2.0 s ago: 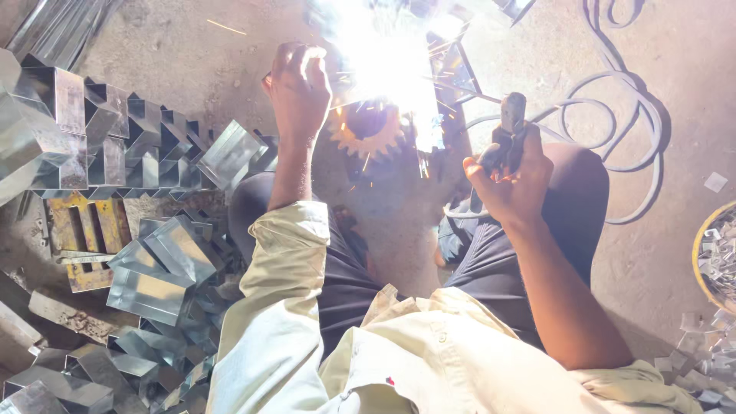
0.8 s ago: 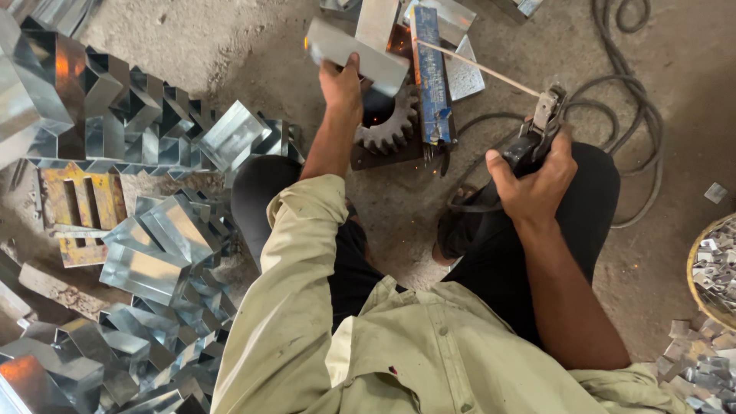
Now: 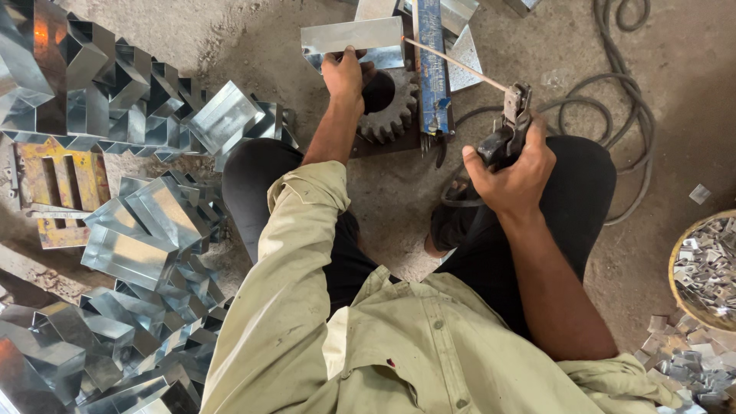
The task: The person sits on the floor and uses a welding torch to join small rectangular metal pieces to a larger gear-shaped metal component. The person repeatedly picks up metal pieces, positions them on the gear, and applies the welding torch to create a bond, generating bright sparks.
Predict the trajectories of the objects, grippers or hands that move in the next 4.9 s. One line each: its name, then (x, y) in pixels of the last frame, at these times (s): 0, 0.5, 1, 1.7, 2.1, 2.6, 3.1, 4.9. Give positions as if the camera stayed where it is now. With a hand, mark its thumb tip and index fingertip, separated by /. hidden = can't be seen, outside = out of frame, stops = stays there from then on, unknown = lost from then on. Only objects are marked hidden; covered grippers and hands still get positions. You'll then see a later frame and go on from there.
welding electrode holder with rod: (507, 135) (513, 131) (509, 132) (523, 126) (610, 137) (626, 138) (613, 146) hidden
rectangular sheet-metal box: (352, 44) (351, 44) (354, 42) (350, 42) (341, 58) hidden hidden hidden
rectangular sheet-metal box: (128, 258) (128, 258) (128, 258) (128, 258) (128, 258) (128, 258) (128, 258) (138, 233)
left hand: (349, 47)/(351, 48) (350, 48)/(351, 48) (351, 48)/(353, 50) (353, 48)/(359, 51) (336, 40)/(334, 39) (465, 149)/(472, 133) outside (177, 248)/(151, 244)
right hand: (470, 145)/(511, 114) (471, 144)/(511, 124) (471, 143)/(511, 116) (487, 140)/(526, 115) (580, 131)/(622, 112) (595, 133)/(634, 115) (596, 139)/(630, 125) unknown

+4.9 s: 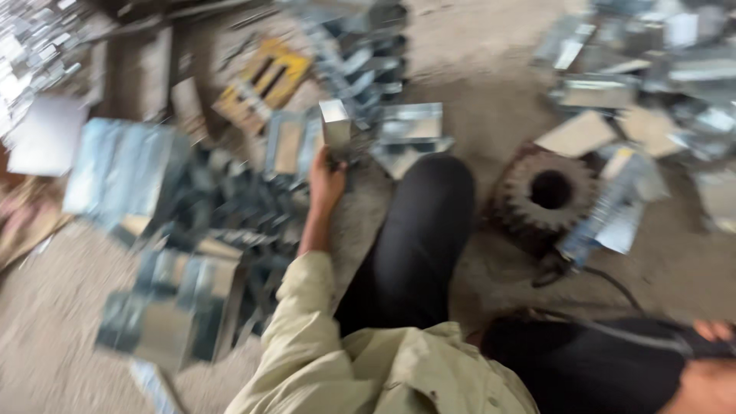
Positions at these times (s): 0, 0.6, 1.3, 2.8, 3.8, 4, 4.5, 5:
rectangular sheet-metal box: (335, 129) (585, 184) (590, 179) (648, 173) stops
left hand: (345, 160)/(334, 142) (582, 194)/(626, 170) (588, 187)/(625, 166) (666, 235)/outside (566, 122)/(598, 89) (567, 124)/(600, 91) (573, 123)/(604, 88) (574, 115)/(604, 84)

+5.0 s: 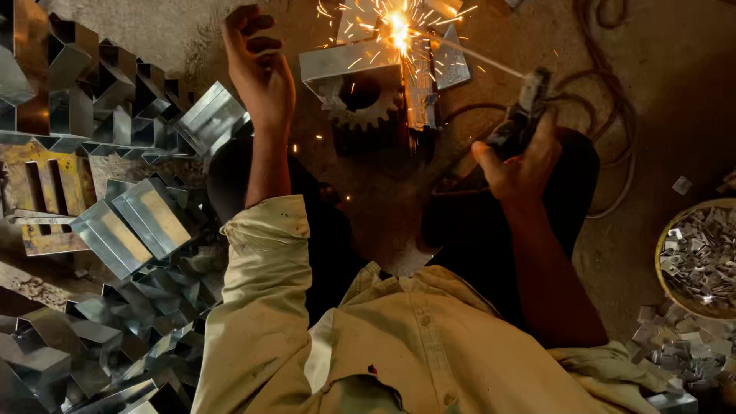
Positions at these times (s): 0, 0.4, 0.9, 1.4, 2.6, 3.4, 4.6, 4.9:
welding electrode holder with rod: (519, 121) (521, 130) (507, 129) (487, 135) (493, 128) (508, 126) (505, 137) (497, 141)
rectangular sheet-metal box: (350, 67) (355, 67) (341, 51) (337, 49) (340, 54) (332, 53) (348, 72) (347, 74)
left hand: (270, 55)/(256, 12) (357, 84)/(344, 39) (337, 51)/(339, 52) (335, 51)/(344, 52) (339, 54)/(344, 55) (332, 54)/(337, 55) (358, 62)/(365, 49) (355, 55)/(359, 42)
right hand: (479, 143)/(519, 116) (482, 145)/(525, 121) (468, 149)/(513, 116) (452, 151)/(491, 120) (460, 146)/(496, 121) (470, 142)/(512, 115) (470, 149)/(513, 121) (464, 154)/(506, 124)

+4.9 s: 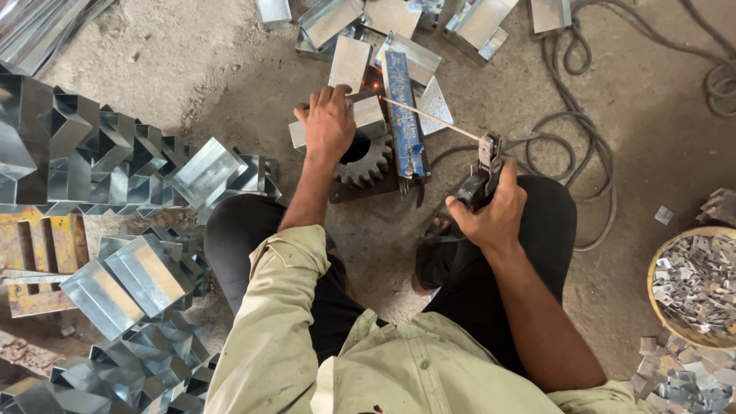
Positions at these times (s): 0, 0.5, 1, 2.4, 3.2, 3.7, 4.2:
rectangular sheet-metal box: (337, 123) (350, 117) hidden (331, 100) stops
left hand: (344, 104)/(347, 93) (318, 75)/(323, 67) (308, 77)/(311, 62) (325, 102)/(329, 100) (328, 101)/(334, 108) stops

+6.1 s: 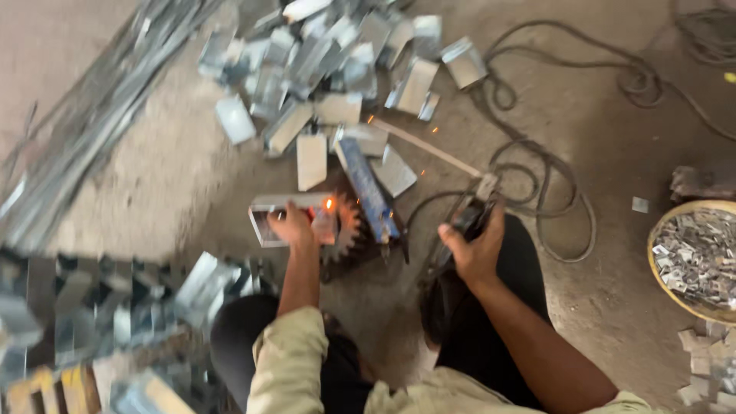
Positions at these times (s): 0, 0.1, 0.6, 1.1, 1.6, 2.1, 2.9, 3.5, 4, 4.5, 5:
welding electrode holder with rod: (471, 215) (475, 212) (490, 227) (472, 213) (439, 207) (448, 198) (414, 217) stops
rectangular sheet-metal box: (293, 220) (296, 222) (257, 83) hidden hidden hidden hidden hidden hidden hidden hidden
rectangular sheet-metal box: (173, 397) (173, 397) (173, 397) (173, 397) (174, 400) (142, 292) (293, 193) (291, 199) stops
left hand: (291, 198)/(279, 199) (292, 200)/(284, 201) (275, 123)/(281, 105) (179, 339)/(162, 336) (212, 384)/(193, 386) (166, 321)/(143, 309) (303, 204)/(294, 177) (294, 194)/(278, 164) (227, 173)/(222, 166) stops
right hand: (446, 226)/(473, 202) (446, 224)/(474, 200) (467, 226)/(494, 202) (454, 217)/(475, 191) (421, 214)/(442, 179) (425, 210)/(452, 176) (389, 236)/(412, 191) (393, 234)/(410, 195) (393, 234)/(412, 200) (394, 234)/(411, 199) (393, 233)/(408, 205)

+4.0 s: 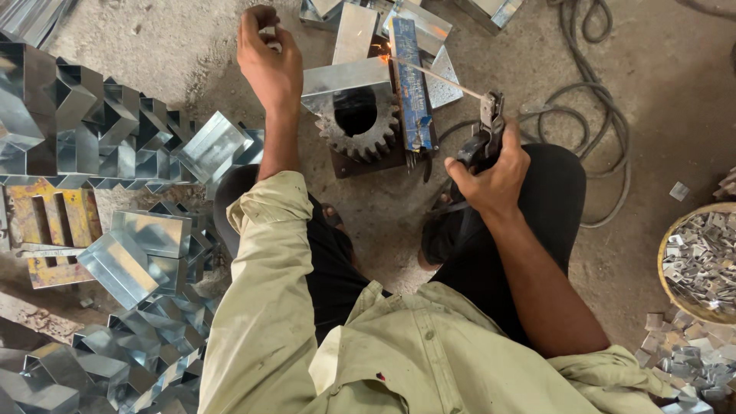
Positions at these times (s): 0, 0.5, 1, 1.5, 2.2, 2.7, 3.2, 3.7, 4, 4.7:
rectangular sheet-metal box: (346, 83) (346, 83) (346, 83) (346, 83) (346, 56) (333, 64) (337, 66) (336, 66) (334, 64) (337, 94)
left hand: (275, 27)/(272, 14) (276, 27)/(275, 15) (278, 28)/(275, 16) (275, 35)/(269, 12) (345, 57)/(340, 65) (329, 68)/(335, 70) (334, 69)/(341, 74) (336, 68)/(339, 71) (336, 66)/(340, 72) (334, 73)/(342, 77)
right hand: (451, 157)/(487, 124) (452, 157)/(487, 122) (452, 156)/(481, 128) (459, 152)/(496, 125) (456, 154)/(496, 118) (444, 158)/(483, 118) (441, 158)/(474, 118) (441, 157)/(468, 122) (442, 155)/(470, 127) (454, 151)/(498, 107)

